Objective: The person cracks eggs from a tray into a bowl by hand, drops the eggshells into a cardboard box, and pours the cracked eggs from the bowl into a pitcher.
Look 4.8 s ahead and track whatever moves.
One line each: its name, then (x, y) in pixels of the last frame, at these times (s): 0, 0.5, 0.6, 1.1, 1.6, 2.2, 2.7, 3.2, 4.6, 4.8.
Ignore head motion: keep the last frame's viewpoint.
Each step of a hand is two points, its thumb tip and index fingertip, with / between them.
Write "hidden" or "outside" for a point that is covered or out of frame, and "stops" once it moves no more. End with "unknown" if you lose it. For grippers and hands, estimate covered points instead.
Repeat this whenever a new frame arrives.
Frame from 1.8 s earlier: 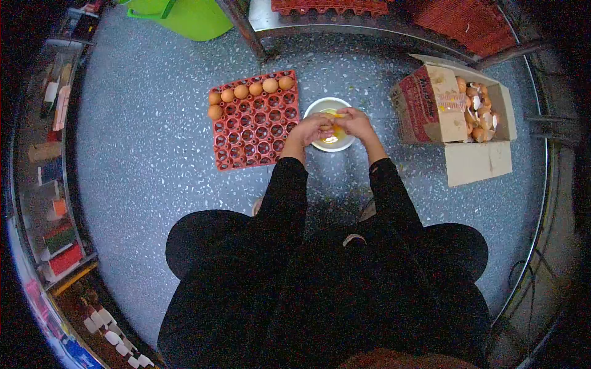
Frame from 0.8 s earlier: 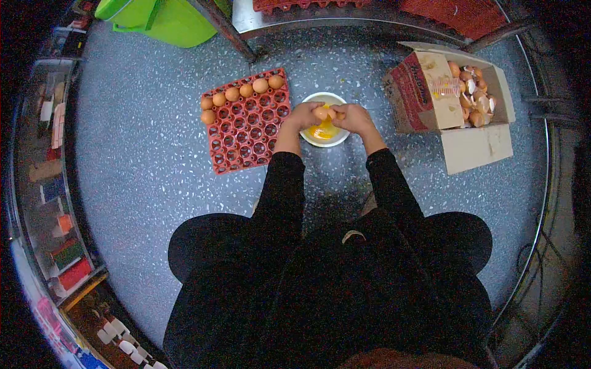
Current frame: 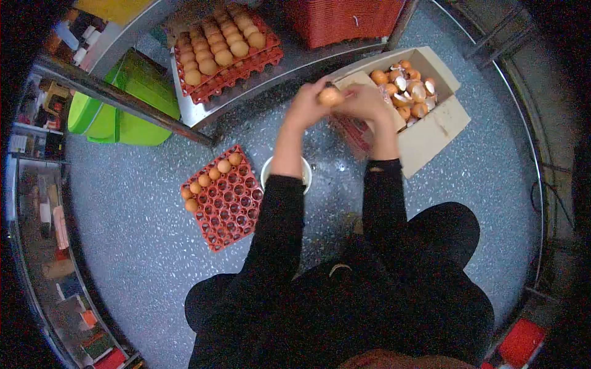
brown egg: hidden hidden hidden (297, 146) (275, 162) (287, 163) hidden hidden hidden hidden
brown egg: (191, 205) (191, 205) (191, 205) (224, 190) (267, 172) (276, 176) (282, 179) (283, 174) (383, 66) hidden
left hand: (330, 108)/(326, 79) (253, 111)/(244, 105) (207, 154)/(199, 155) (192, 194)/(190, 199) (257, 162)/(263, 159) (271, 171)/(276, 168) (279, 175)/(281, 173) (284, 186)/(280, 170) (386, 74)/(371, 60) (396, 64)/(380, 50)
right hand: (336, 110)/(345, 101) (399, 69)/(409, 71) (379, 66)/(384, 66) (285, 136)/(286, 139) (268, 165)/(271, 152) (280, 167)/(282, 156) (284, 175)/(284, 171) (291, 178)/(288, 166) (390, 71)/(391, 73) (420, 63)/(423, 71)

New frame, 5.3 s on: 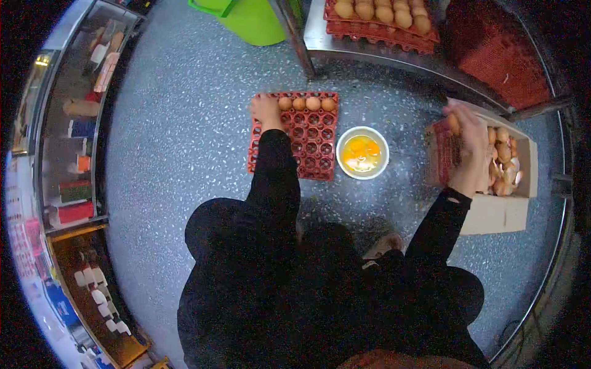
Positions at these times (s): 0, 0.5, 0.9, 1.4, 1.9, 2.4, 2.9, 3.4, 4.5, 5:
brown egg: (453, 123) (383, 141) (367, 130) (369, 141) (377, 151) hidden hidden hidden hidden hidden
brown egg: (259, 103) (258, 102) (348, 128) (359, 145) (360, 147) (367, 151) stops
left hand: (273, 98)/(267, 92) (262, 100)/(253, 96) (344, 119)/(351, 119) (359, 135)/(368, 135) (361, 142)/(368, 143) (366, 148)/(369, 146) (367, 153)/(368, 147) (367, 153)/(367, 152) (367, 150)/(375, 140) (367, 154)/(372, 141)
right hand: (461, 104)/(458, 105) (380, 127)/(376, 129) (362, 132)/(370, 120) (366, 141)/(372, 130) (372, 142)/(373, 143) (372, 151)/(372, 149) (368, 153)/(374, 146) (366, 154)/(372, 148) (378, 157)/(382, 150) (374, 150)/(379, 149)

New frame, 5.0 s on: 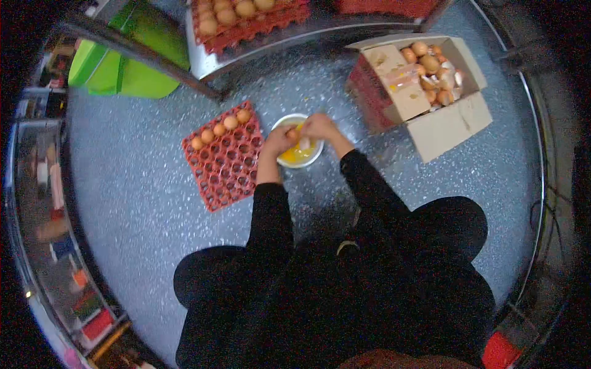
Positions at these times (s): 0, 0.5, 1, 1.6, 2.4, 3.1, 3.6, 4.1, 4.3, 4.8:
white bowl: (297, 140) (297, 140) (297, 140) (297, 140) (297, 140) (296, 140) (293, 111) outside hidden hidden
brown egg: hidden hidden hidden hidden (292, 68) (219, 143) (218, 145) hidden hidden hidden
brown egg: (297, 135) (281, 125) (330, 96) (408, 59) hidden hidden hidden hidden hidden hidden
left hand: (297, 140)/(296, 126) (287, 131)/(281, 120) (284, 141)/(279, 140) (409, 63)/(397, 62) (310, 80)/(302, 60) (225, 150)/(218, 140) (216, 146)/(212, 136) (231, 146)/(216, 134) (223, 137)/(209, 126) (218, 132)/(207, 120)
right hand: (301, 133)/(307, 129) (308, 137)/(310, 134) (301, 133)/(303, 133) (414, 48)/(423, 44) (302, 33)/(278, 66) (317, 140)/(320, 133) (323, 109)/(323, 106) unknown

